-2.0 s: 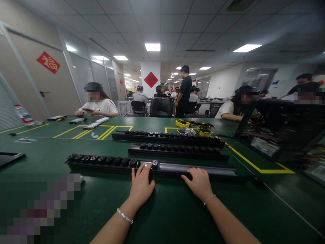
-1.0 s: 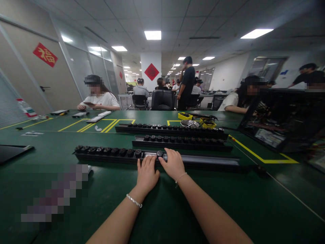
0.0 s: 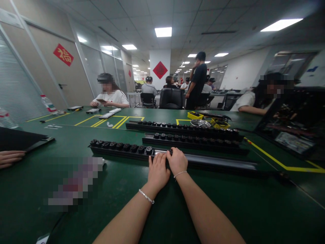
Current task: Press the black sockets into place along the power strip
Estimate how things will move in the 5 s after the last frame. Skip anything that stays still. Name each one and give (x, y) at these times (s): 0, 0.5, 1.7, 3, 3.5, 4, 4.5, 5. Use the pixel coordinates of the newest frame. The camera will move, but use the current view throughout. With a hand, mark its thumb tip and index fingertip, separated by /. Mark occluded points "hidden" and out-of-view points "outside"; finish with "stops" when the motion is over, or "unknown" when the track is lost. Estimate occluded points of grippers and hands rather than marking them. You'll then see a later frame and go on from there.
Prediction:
black socket module: (170, 152) (170, 153) (175, 153) (178, 153) (184, 154) (185, 155) stops
right hand: (169, 151)/(170, 150) (170, 151)/(171, 150) (173, 153)/(177, 153) (176, 153)/(180, 153) (181, 154)/(185, 155) (183, 154)/(186, 155) (184, 154)/(187, 156) (185, 154)/(189, 155)

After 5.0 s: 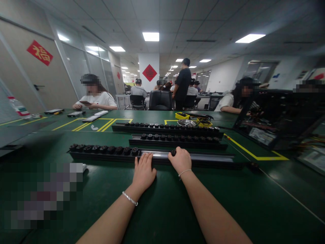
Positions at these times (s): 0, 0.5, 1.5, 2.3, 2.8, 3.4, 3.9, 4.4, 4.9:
black socket module: (173, 152) (175, 153) (177, 153) (179, 152) (179, 153) (181, 153) (182, 153) stops
right hand: (171, 152)/(175, 154) (173, 153)/(176, 154) (175, 153)/(178, 154) (177, 152)/(179, 154) (177, 152)/(179, 153) (179, 152)/(181, 154) (179, 153)/(182, 155) (181, 153)/(184, 156) (182, 153)/(184, 155)

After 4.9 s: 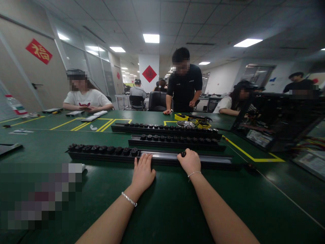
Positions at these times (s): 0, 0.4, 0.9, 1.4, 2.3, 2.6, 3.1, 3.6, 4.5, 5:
black socket module: (183, 155) (184, 155) (185, 154) (186, 155) (187, 154) (187, 154) (189, 155) (190, 155) (191, 155) (193, 155)
right hand: (181, 154)/(184, 156) (182, 154)/(185, 156) (183, 154)/(185, 156) (184, 154)/(186, 156) (185, 154)/(187, 156) (185, 154)/(187, 155) (186, 154)/(188, 155) (187, 154)/(190, 158) (188, 155)/(190, 157) (190, 155)/(193, 158)

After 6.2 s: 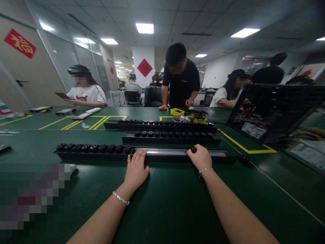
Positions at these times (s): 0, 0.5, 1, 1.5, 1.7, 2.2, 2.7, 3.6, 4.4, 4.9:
black socket module: (193, 150) (196, 150) (197, 149) (198, 148) (199, 148) (200, 148) (203, 148) (205, 148) (207, 149) (207, 149)
left hand: (145, 165)/(146, 152) (145, 166)/(147, 152) (145, 165)/(146, 152) (144, 165)/(146, 150) (145, 165)/(146, 150) (145, 165)/(145, 150) (149, 166)/(146, 151) (151, 167)/(147, 152) (165, 185)/(171, 173) (150, 165)/(150, 150)
right hand: (191, 150)/(193, 152) (193, 149)/(196, 152) (194, 149)/(196, 152) (194, 149)/(197, 151) (195, 148)/(198, 150) (197, 148)/(199, 149) (199, 149)/(202, 148) (201, 148)/(206, 145) (203, 148)/(206, 146) (204, 148)/(206, 145)

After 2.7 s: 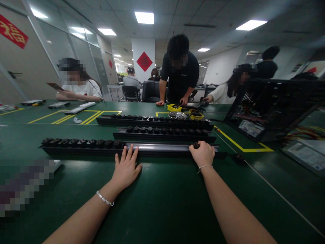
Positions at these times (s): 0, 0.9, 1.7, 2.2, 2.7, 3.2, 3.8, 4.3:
black socket module: (197, 146) (199, 145) (201, 146) (201, 146) (201, 146) (201, 146) (205, 146) (209, 146)
left hand: (139, 163)/(137, 147) (141, 164)/(138, 148) (154, 183)/(161, 170) (140, 162)/(141, 146) (151, 148)/(149, 141) stops
right hand: (193, 146)/(196, 145) (194, 146)/(200, 143) (197, 146)/(200, 143) (197, 145)/(200, 142) (197, 146)/(199, 143) (198, 146)/(200, 142) (201, 146)/(204, 143) (204, 146)/(208, 143)

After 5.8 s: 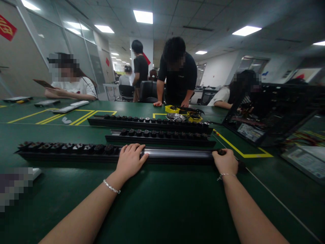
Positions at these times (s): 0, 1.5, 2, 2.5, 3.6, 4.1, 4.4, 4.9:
black socket module: (222, 153) (239, 154) (239, 155) (239, 156) (246, 158) stops
left hand: (147, 153)/(146, 146) (147, 153)/(145, 146) (146, 154)/(145, 146) (147, 153)/(145, 146) (122, 150)/(116, 141) (118, 156)/(116, 145) stops
right hand: (215, 151)/(221, 151) (231, 151)/(237, 152) unknown

